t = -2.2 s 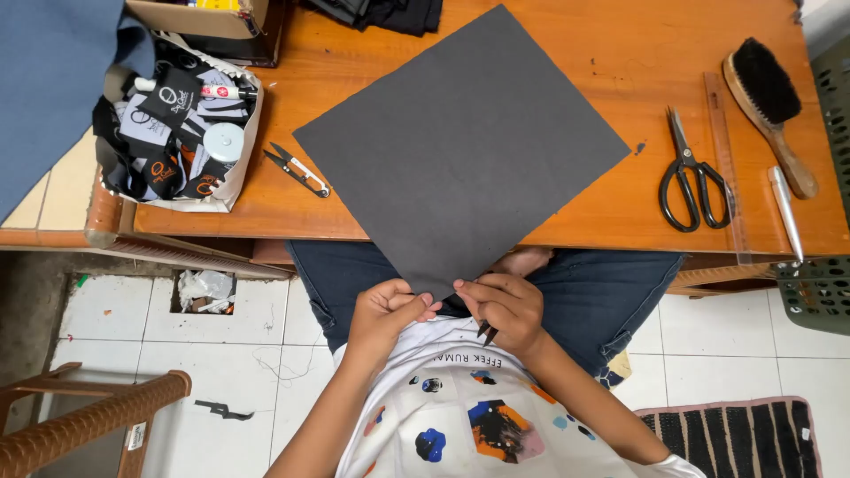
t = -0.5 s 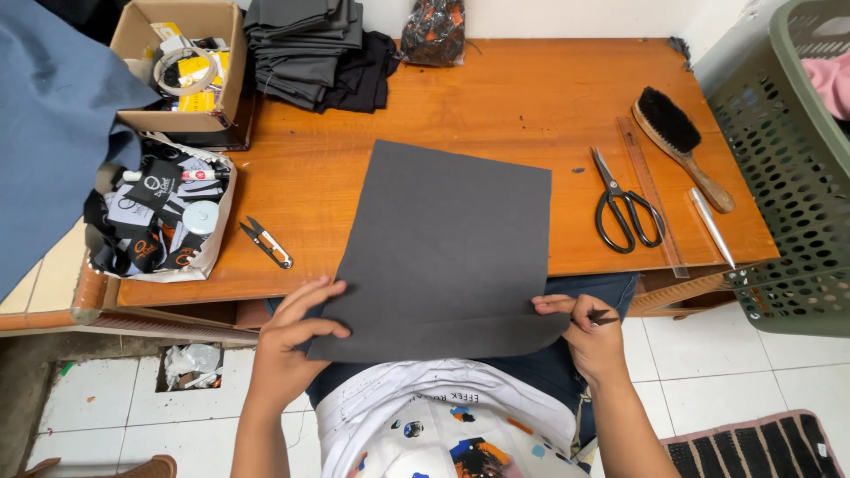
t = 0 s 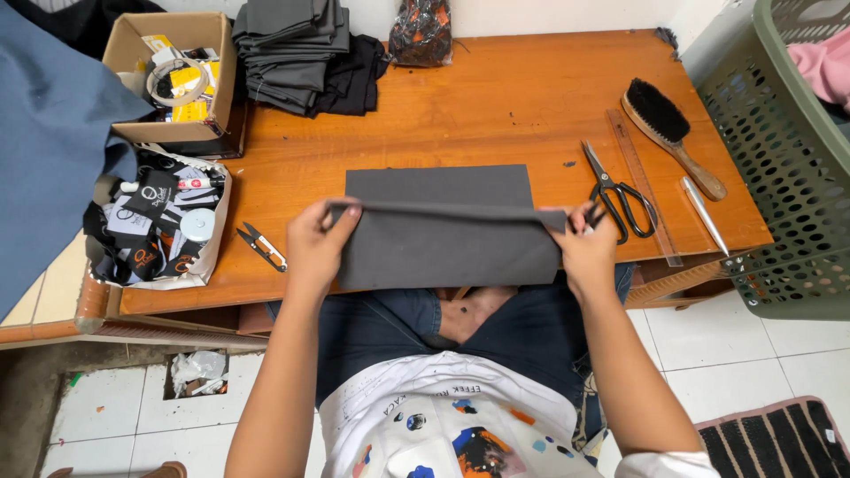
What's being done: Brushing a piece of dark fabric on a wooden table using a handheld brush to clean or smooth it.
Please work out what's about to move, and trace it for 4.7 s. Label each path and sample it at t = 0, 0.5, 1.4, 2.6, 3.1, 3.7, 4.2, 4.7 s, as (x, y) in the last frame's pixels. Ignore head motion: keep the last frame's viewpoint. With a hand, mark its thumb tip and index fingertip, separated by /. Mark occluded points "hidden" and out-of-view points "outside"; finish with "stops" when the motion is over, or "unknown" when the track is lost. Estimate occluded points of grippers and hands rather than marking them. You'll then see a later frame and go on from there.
dark grey fabric piece: (445, 228) (453, 219) (437, 229) (435, 240) (429, 260) (428, 267) (430, 266) (434, 271)
small thread snips: (588, 216) (564, 183) (535, 173) (550, 177) stops
left hand: (351, 212)/(350, 203) (355, 203)/(342, 185) (340, 244)/(343, 224) (489, 252)/(486, 223) (509, 227)/(512, 200) (510, 241)/(509, 227) (497, 232)/(497, 203) (500, 230)/(493, 209)
right hand: (536, 210)/(574, 229) (534, 186)/(557, 197) (511, 179)/(542, 176) (568, 271)/(566, 283) (526, 288)/(523, 283) (519, 285)/(518, 276) (513, 293)/(514, 281) (518, 294)/(518, 281)

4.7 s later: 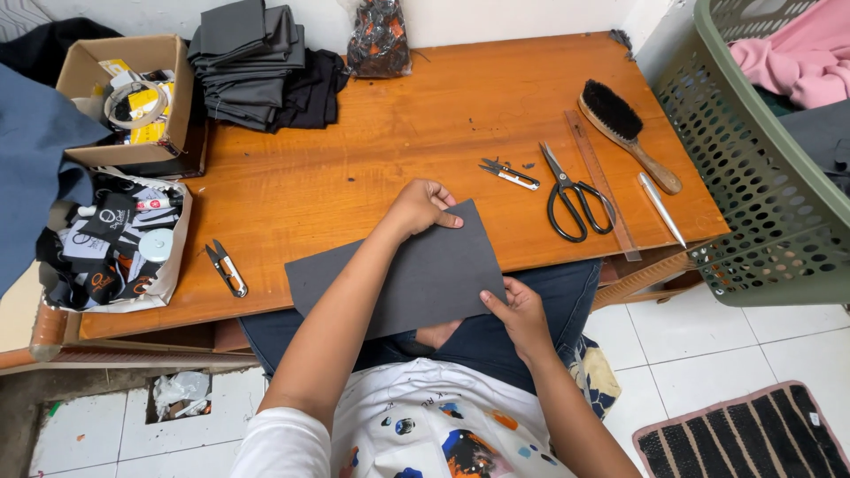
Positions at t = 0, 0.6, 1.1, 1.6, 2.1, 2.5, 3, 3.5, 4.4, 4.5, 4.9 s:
dark grey fabric piece: (401, 274) (411, 239) (399, 234) (401, 247) (402, 255) (400, 257) (396, 259) (404, 257) (406, 235) (405, 234) (362, 239)
wooden brush with black bristles: (624, 130) (624, 130) (619, 123) (538, 160) (448, 202) (423, 157) (400, 168) (472, 161) (407, 276) (441, 255) (439, 255)
left hand: (460, 229)/(454, 208) (392, 157)/(381, 135) (345, 345)/(339, 333) (385, 313)/(379, 330) (386, 328)/(387, 320) (376, 324)/(378, 310) (374, 314)/(378, 308) (350, 309)/(369, 308) (345, 244)/(349, 217) (349, 249)/(350, 222) (318, 261)/(292, 232)
right hand: (479, 291)/(480, 279) (595, 216)/(596, 212) (638, 146)/(655, 149) (569, 191)/(568, 201) (482, 237)/(481, 242) (448, 190)/(453, 182) (430, 197)/(430, 180) (496, 192)/(502, 180) (452, 310)/(448, 286) (481, 295)/(481, 268) (472, 304)/(472, 277)

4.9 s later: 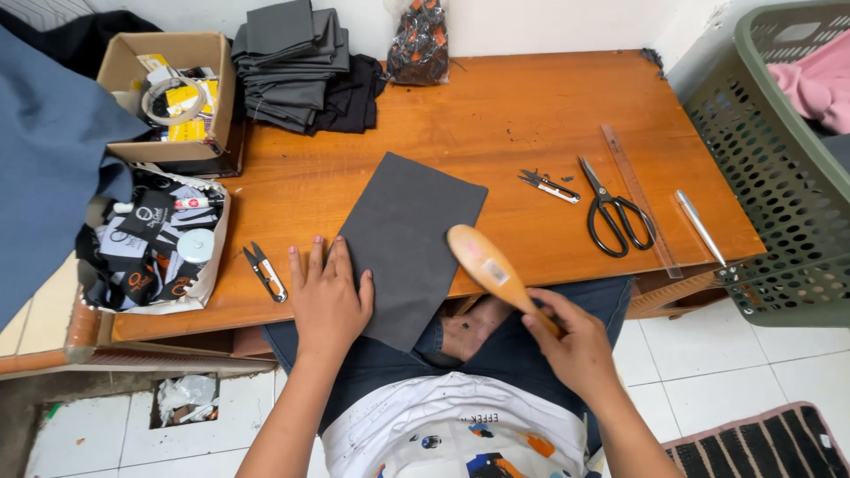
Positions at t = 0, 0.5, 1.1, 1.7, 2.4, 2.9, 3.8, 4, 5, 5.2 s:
dark grey fabric piece: (405, 250) (395, 246) (395, 248) (393, 246) (393, 249) (396, 246) (391, 199) (392, 200) (398, 218) (394, 218)
wooden brush with black bristles: (493, 270) (503, 185) (398, 238) (429, 241) (442, 127) (527, 154) (452, 260) (434, 204) (416, 239) (508, 193)
left hand: (367, 271)/(340, 241) (368, 266)/(365, 230) (366, 267)/(340, 225) (363, 269)/(335, 222) (365, 272)/(346, 223) (369, 267)/(373, 235) (382, 170)/(378, 148) (382, 171)/(376, 148) (369, 202)/(343, 179) (365, 203)/(338, 181)
right hand: (525, 321)/(526, 293) (523, 228)/(531, 206) (443, 261)/(437, 237) (474, 271)/(469, 246) (464, 157)/(466, 142) (551, 192)/(553, 173) (500, 265)/(489, 252) (478, 231)/(470, 213) (448, 291)/(444, 257) (530, 239)/(537, 217)

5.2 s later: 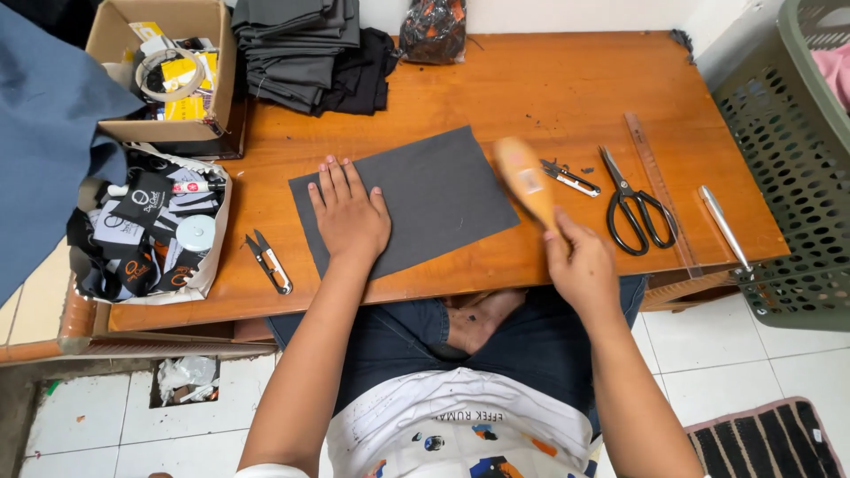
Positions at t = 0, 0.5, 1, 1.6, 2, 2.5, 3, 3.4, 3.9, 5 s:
wooden brush with black bristles: (529, 183) (516, 199) (495, 208) (487, 153) (362, 196) (417, 214) (546, 180) (457, 233) (390, 278) (792, 253)
left hand: (375, 190)/(346, 165) (370, 188)/(344, 166) (372, 189)/(345, 166) (300, 184)/(308, 156) (291, 195)/(300, 159) (266, 207)/(297, 155) (249, 213)/(287, 158) (253, 207)/(291, 157) (241, 215)/(284, 161) (268, 212)/(312, 168)
right hand: (550, 234)/(557, 210) (541, 250)/(545, 227) (526, 257)/(526, 233) (509, 197)/(511, 179) (405, 232)/(397, 208) (453, 270)/(452, 242) (553, 237)/(566, 210) (492, 288)/(491, 260) (438, 332)/(432, 298) (757, 293)/(740, 294)

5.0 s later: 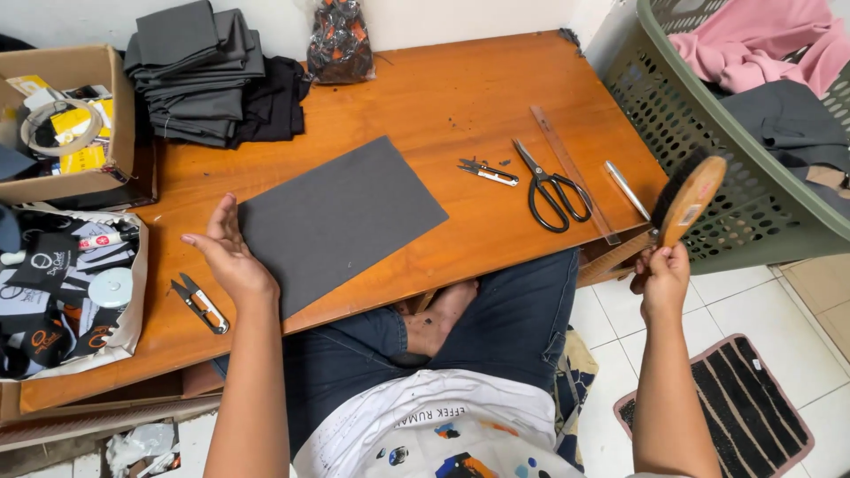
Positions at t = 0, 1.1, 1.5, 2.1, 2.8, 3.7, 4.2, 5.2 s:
dark grey fabric piece: (332, 223) (341, 221) (342, 222) (342, 222) (342, 222) (336, 224) (334, 227) (371, 211)
wooden brush with black bristles: (687, 202) (653, 271) (549, 294) (533, 279) (549, 147) (666, 159) (649, 287) (652, 269)
black-handled scissors: (549, 186) (549, 186) (549, 186) (549, 186) (545, 185) (527, 138) stops
clear plastic ruler: (574, 174) (574, 174) (574, 174) (574, 174) (554, 124) (532, 117) stops
silver pen: (628, 190) (628, 190) (628, 190) (628, 190) (573, 153) (551, 114) stops
left hand: (183, 245)/(228, 195) (204, 233)/(247, 203) (438, 277)/(428, 249) (416, 288)/(419, 281) (382, 275)/(364, 238) (355, 265)/(325, 228) (357, 268)/(321, 231) (400, 248)/(371, 220)
right hand: (666, 243)/(654, 246) (652, 292)/(616, 305) (552, 315)/(542, 344) (551, 306)/(548, 325) (527, 189)/(579, 162) (678, 190)/(674, 212) (647, 317)/(631, 326) (653, 295)/(628, 324)

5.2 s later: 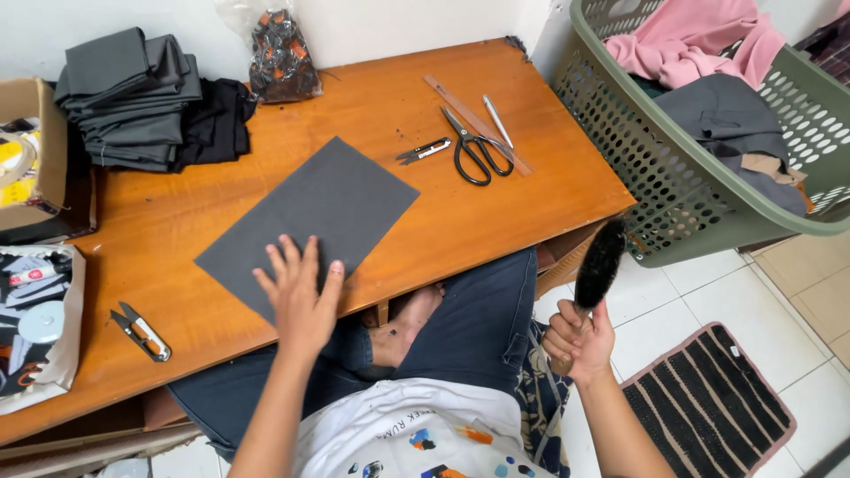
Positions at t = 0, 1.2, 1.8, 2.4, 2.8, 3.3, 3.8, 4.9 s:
dark grey fabric piece: (309, 231) (327, 229) (327, 235) (326, 238) (321, 238) (318, 245) (315, 243) (262, 266)
wooden brush with black bristles: (599, 270) (326, 278) (333, 281) (267, 275) (270, 235) (337, 192) (384, 126) (298, 269)
left hand: (339, 266)/(313, 240) (327, 324)/(317, 313) (318, 327)/(312, 317) (313, 328)/(308, 321) (313, 327)/(310, 320) (306, 331)/(304, 324) (305, 333)/(300, 323) (285, 324)/(247, 293)
right hand: (602, 294)/(580, 325) (370, 299)/(353, 276) (374, 297)/(359, 281) (309, 284)/(292, 272) (314, 255)/(297, 235) (372, 227)/(356, 209) (404, 155)/(397, 138) (339, 290)/(321, 274)

